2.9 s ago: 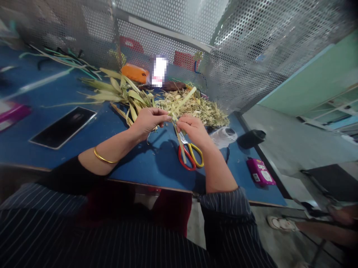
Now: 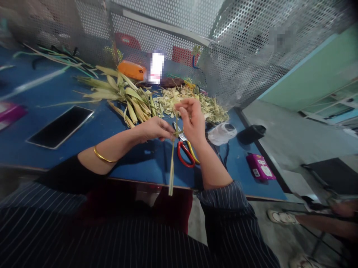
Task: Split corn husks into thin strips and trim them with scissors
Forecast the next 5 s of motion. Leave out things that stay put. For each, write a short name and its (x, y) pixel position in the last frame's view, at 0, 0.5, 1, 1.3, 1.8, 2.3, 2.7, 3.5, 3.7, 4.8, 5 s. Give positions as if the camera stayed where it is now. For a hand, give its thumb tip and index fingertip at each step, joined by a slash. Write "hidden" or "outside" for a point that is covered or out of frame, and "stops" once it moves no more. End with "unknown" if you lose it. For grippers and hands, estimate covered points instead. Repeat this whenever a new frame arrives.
folded pale green corn husk strip: (176, 134) (176, 122) (170, 112) (168, 109) (166, 111) (165, 112) (168, 113) (174, 118) (176, 120) (179, 128) (180, 125)
left hand: (176, 139)/(175, 137) (175, 126)/(174, 127) (169, 112)/(167, 111) (168, 113)/(166, 109) (168, 113)/(164, 109) (165, 111)/(165, 108) (168, 111)/(166, 114) (177, 116)/(169, 125) (180, 121)/(177, 129) (187, 128)/(170, 137) (183, 124)/(175, 132)
right hand: (185, 107)/(184, 105) (182, 108)/(185, 118) (183, 112)/(183, 121) (164, 122)/(167, 127) (168, 126)/(168, 130) (166, 126)/(169, 131) (171, 119)/(172, 125) (177, 110)/(178, 117) (177, 110)/(177, 119) (172, 115)/(175, 120) (176, 112)/(178, 116)

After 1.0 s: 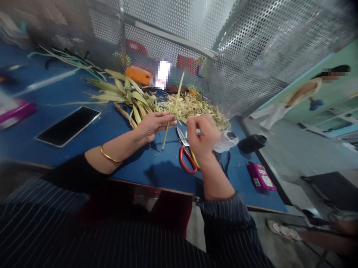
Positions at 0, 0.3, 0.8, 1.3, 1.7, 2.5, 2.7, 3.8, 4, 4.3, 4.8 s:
folded pale green corn husk strip: (175, 118) (173, 114) (171, 116) (170, 117) (173, 118) (179, 123) (181, 125) (183, 133) (184, 130) (184, 130) (182, 134)
left hand: (173, 117)/(172, 116) (172, 118)/(171, 114) (172, 118)/(169, 114) (170, 116)/(170, 113) (172, 116)/(170, 119) (182, 122)/(173, 130) (184, 126)/(181, 134) (191, 133)/(174, 142) (188, 129)/(179, 137) (184, 131)/(178, 138) (181, 141)/(174, 145)
right hand: (188, 119)/(187, 126) (168, 126)/(171, 131) (171, 131)/(171, 134) (170, 130)/(172, 135) (175, 124)/(175, 130) (182, 116)/(182, 122) (182, 116)/(181, 124) (177, 120)/(179, 125) (181, 118)/(182, 122) (185, 116)/(185, 121) (177, 123)/(178, 126)

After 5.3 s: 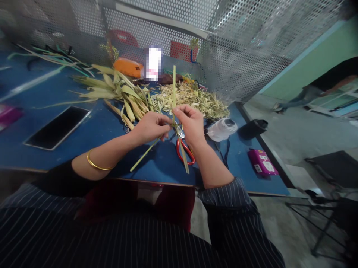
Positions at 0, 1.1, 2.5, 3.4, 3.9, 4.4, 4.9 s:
folded pale green corn husk strip: (174, 123) (174, 133) (172, 117) (163, 114) (164, 113) stops
left hand: (170, 131)/(173, 131) (179, 139)/(174, 142) (174, 116)/(175, 122) (168, 110)/(168, 107) (166, 111)/(167, 108) (170, 111)/(165, 115) (165, 106)/(164, 115)
right hand: (174, 109)/(175, 113) (174, 112)/(174, 117) (174, 109)/(178, 118) (159, 121)/(164, 129) (164, 124)/(165, 132) (168, 117)/(172, 125) (171, 112)/(171, 122)

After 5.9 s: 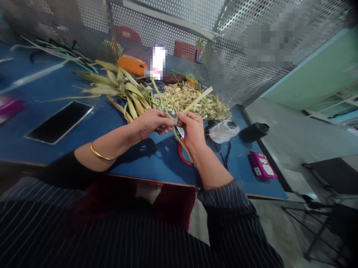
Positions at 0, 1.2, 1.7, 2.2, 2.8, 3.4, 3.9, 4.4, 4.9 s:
folded pale green corn husk strip: (176, 121) (175, 120) (171, 115) (184, 110) (172, 113) (169, 110) (167, 115) (167, 112) (171, 116)
left hand: (177, 124)/(173, 126) (177, 122)/(174, 129) (173, 116)/(174, 112) (126, 76)/(135, 71) (174, 112)/(173, 115) (168, 106)/(170, 102) (169, 111)/(168, 108) (169, 110)/(168, 109) (174, 116)/(172, 119)
right hand: (177, 112)/(181, 121) (176, 112)/(179, 119) (177, 114)/(176, 115) (190, 107)/(186, 111) (178, 112)/(175, 114) (169, 117)/(169, 127) (165, 121)/(164, 131) (173, 115)/(172, 125) (175, 115)/(173, 117)

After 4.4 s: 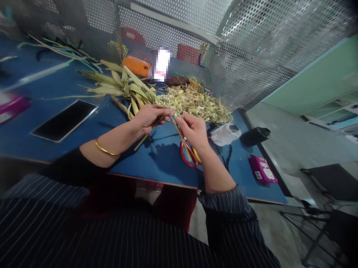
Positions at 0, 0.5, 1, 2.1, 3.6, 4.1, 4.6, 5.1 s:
folded pale green corn husk strip: (171, 114) (175, 117) (175, 129) (169, 118) (170, 116) (178, 121) (174, 115) (176, 114)
left hand: (172, 112)/(172, 111) (178, 118)/(175, 120) (179, 130)/(175, 133) (174, 118)/(172, 117) (173, 112)/(168, 111) (182, 126)/(178, 130) (176, 115)/(174, 117) (176, 115)/(173, 116)
right hand: (177, 116)/(176, 126) (179, 117)/(177, 118) (175, 122)/(173, 124) (174, 122)/(172, 123) (174, 123)/(168, 121) (182, 116)/(182, 122) (181, 116)/(182, 114) (184, 116)/(183, 115)

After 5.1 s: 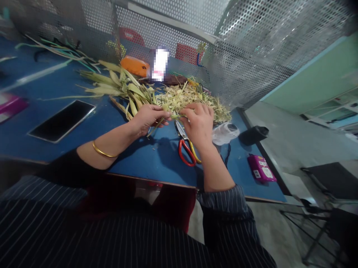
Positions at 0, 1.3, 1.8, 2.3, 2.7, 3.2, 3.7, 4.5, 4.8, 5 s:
folded pale green corn husk strip: (173, 114) (172, 117) (171, 115) (172, 117) (172, 118) (173, 125) (176, 132) (180, 141) (182, 137) (182, 139)
left hand: (173, 115)/(171, 115) (170, 117)/(169, 115) (169, 120)/(166, 116) (171, 121)/(168, 119) (172, 125)/(169, 121) (172, 130)/(174, 130) (171, 135)/(170, 139) (175, 145)/(177, 148) (181, 144)/(177, 147) (183, 146)/(176, 149)
right hand: (182, 115)/(181, 115) (196, 106)/(187, 117) (178, 119)/(177, 125) (179, 120)/(177, 123) (178, 121)/(176, 123) (173, 120)/(174, 123) (175, 124)/(175, 125) (203, 103)/(196, 110) (200, 105)/(194, 109) (196, 106)/(189, 108)

